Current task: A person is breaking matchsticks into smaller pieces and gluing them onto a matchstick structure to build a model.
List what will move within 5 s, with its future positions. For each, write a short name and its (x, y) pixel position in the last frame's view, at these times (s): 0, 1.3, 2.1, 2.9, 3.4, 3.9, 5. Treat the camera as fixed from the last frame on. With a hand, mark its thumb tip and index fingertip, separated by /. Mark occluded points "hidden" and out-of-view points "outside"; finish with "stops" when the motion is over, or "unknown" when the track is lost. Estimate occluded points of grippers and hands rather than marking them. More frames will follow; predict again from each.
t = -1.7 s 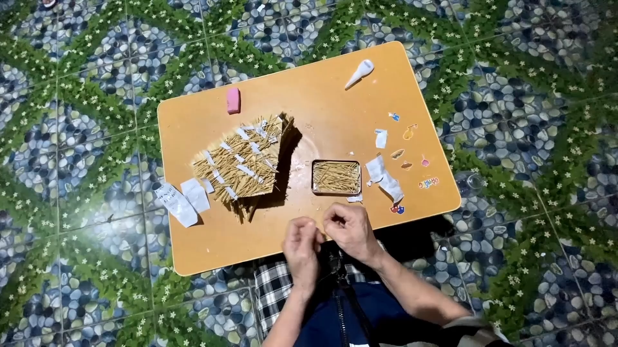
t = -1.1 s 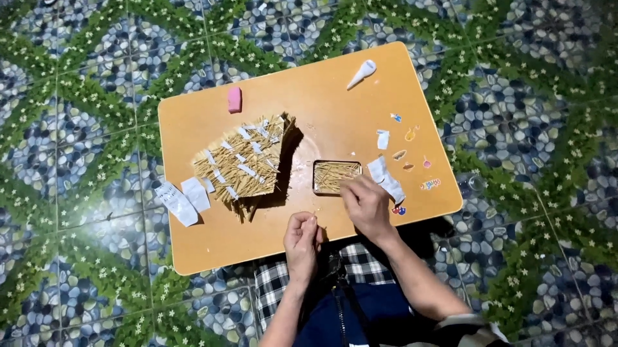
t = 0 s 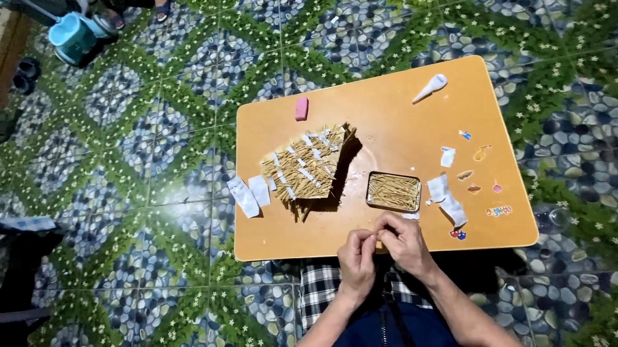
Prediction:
small bunch of matchsticks: (376, 235) (373, 232) (371, 255) (365, 247) (358, 240) (359, 240) (369, 240)
left hand: (372, 240)/(375, 238) (368, 229)/(369, 233) (354, 227)/(378, 222) (355, 239)/(357, 226) (353, 237)/(355, 228) (358, 240)/(358, 230) (368, 246)/(372, 241)
right hand: (381, 234)/(377, 235) (378, 228)/(375, 232) (374, 243)/(374, 240) (409, 186)/(409, 186) (443, 203)/(452, 186) (459, 199)/(460, 189) (426, 222)/(423, 215)

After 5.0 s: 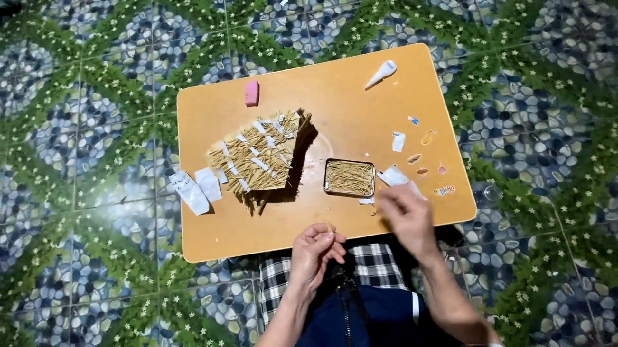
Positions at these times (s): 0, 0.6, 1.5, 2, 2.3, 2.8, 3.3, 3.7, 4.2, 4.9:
small bunch of matchsticks: (330, 228) (335, 230) (325, 216) (330, 220) (329, 221) (325, 217) (332, 227) (332, 234) (328, 227) (332, 231)
left hand: (330, 234)/(333, 229) (333, 236)/(335, 232) (322, 216)/(324, 216) (328, 222)/(331, 221) (325, 226)/(328, 221) (322, 221)/(325, 217) (329, 233)/(334, 230) (328, 237)/(331, 235) (320, 229)/(324, 228) (326, 233)/(329, 229)
right hand: (382, 205)/(379, 198) (339, 229)/(338, 231) (364, 177)/(357, 176) (336, 217)/(331, 219) (333, 220)/(337, 227) (362, 176)/(360, 172) (336, 229)/(335, 228) (337, 230)/(338, 231) (332, 226)/(334, 231) (337, 226)/(337, 228)

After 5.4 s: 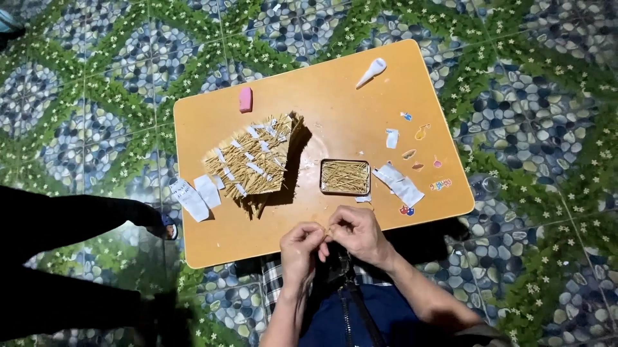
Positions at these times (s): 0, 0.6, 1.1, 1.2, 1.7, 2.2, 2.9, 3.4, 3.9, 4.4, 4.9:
small bunch of matchsticks: (326, 232) (320, 227) (324, 220) (331, 226) (330, 232) (333, 232) (334, 234) (331, 230) (334, 232) (331, 232) (310, 226)
left hand: (320, 233)/(322, 229) (317, 225)/(318, 225) (323, 225)/(323, 225) (324, 226)/(325, 226) (326, 233)/(328, 229) (330, 236)/(332, 233) (333, 239)/(336, 235) (330, 236)/(333, 232) (331, 240)/(335, 235) (330, 237)/(333, 234) (306, 223)/(306, 225)
right hand: (334, 230)/(334, 233) (337, 226)/(335, 229) (341, 194)/(336, 198) (330, 215)/(324, 216) (331, 224)/(329, 226) (336, 228)/(336, 230) (339, 232)/(337, 233) (335, 231)/(336, 233) (338, 233)/(338, 233) (336, 235)/(334, 234) (344, 215)/(342, 215)

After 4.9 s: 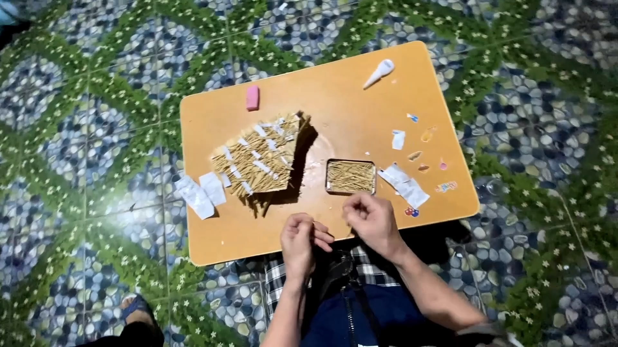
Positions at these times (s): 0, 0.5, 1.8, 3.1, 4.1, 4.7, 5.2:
small bunch of matchsticks: (312, 223) (332, 227) (327, 219) (334, 229) (340, 231) (344, 230) (322, 214)
left hand: (308, 220)/(308, 222) (320, 216)/(320, 218) (324, 221)/(329, 218) (329, 231)/(333, 227) (336, 236)/(339, 231) (339, 235)/(341, 230) (319, 212)/(323, 213)
right hand: (347, 213)/(345, 212) (336, 219)/(334, 219) (333, 214)/(329, 211) (337, 225)/(333, 226) (345, 227)/(344, 228) (351, 225)/(348, 229) (354, 181)/(346, 183)

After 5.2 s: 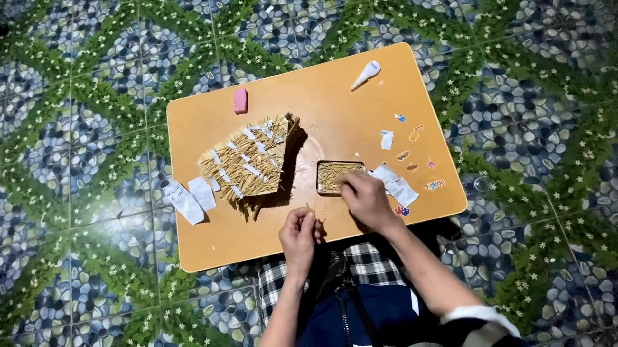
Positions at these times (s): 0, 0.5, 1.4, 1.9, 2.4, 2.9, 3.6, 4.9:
rectangular metal tray of matchsticks: (340, 178) (340, 178) (340, 178) (340, 178) (340, 178) (340, 178) (339, 178) (341, 149)
small bunch of matchsticks: (315, 217) (319, 217) (329, 226) (336, 231) (328, 224) hidden hidden hidden
left hand: (311, 215)/(315, 216) (318, 217)/(320, 218) (324, 224)/(327, 225) (332, 235)/(334, 230) (322, 217)/(324, 218) (324, 186)/(324, 185) (320, 194)/(316, 181) (300, 226)/(303, 220)
right hand: (345, 183)/(338, 185) (331, 209)/(333, 213) (328, 219)/(325, 221) (340, 227)/(335, 231) (331, 217)/(328, 223) (345, 179)/(343, 177) (339, 191)/(342, 196) (364, 146)/(367, 150)

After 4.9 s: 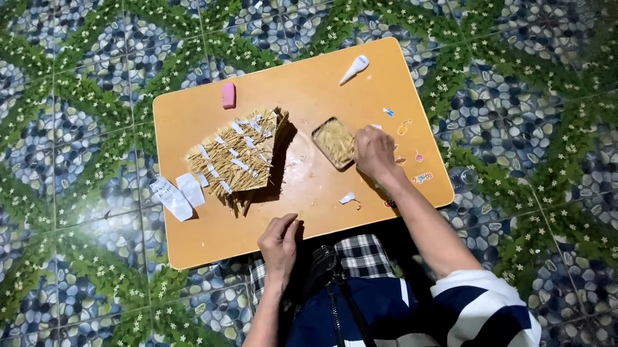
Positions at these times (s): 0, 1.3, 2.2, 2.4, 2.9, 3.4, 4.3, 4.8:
matchstick house model with white strips: (237, 155) (246, 156) (249, 159) (248, 158) (252, 160) (250, 157) (256, 154) (256, 154)
left hand: (296, 220)/(298, 215) (260, 193)/(267, 192) (263, 191)/(268, 198) (263, 193)/(268, 199) (263, 192)/(267, 199) (233, 201)/(225, 200) (235, 227)/(236, 226) (284, 258)/(280, 266)
right hand: (358, 140)/(362, 144) (283, 185)/(287, 189) (283, 187)/(286, 190) (284, 187)/(289, 191) (288, 189)/(291, 195) (290, 155)/(290, 163) (308, 179)/(303, 186) (342, 247)/(329, 242)

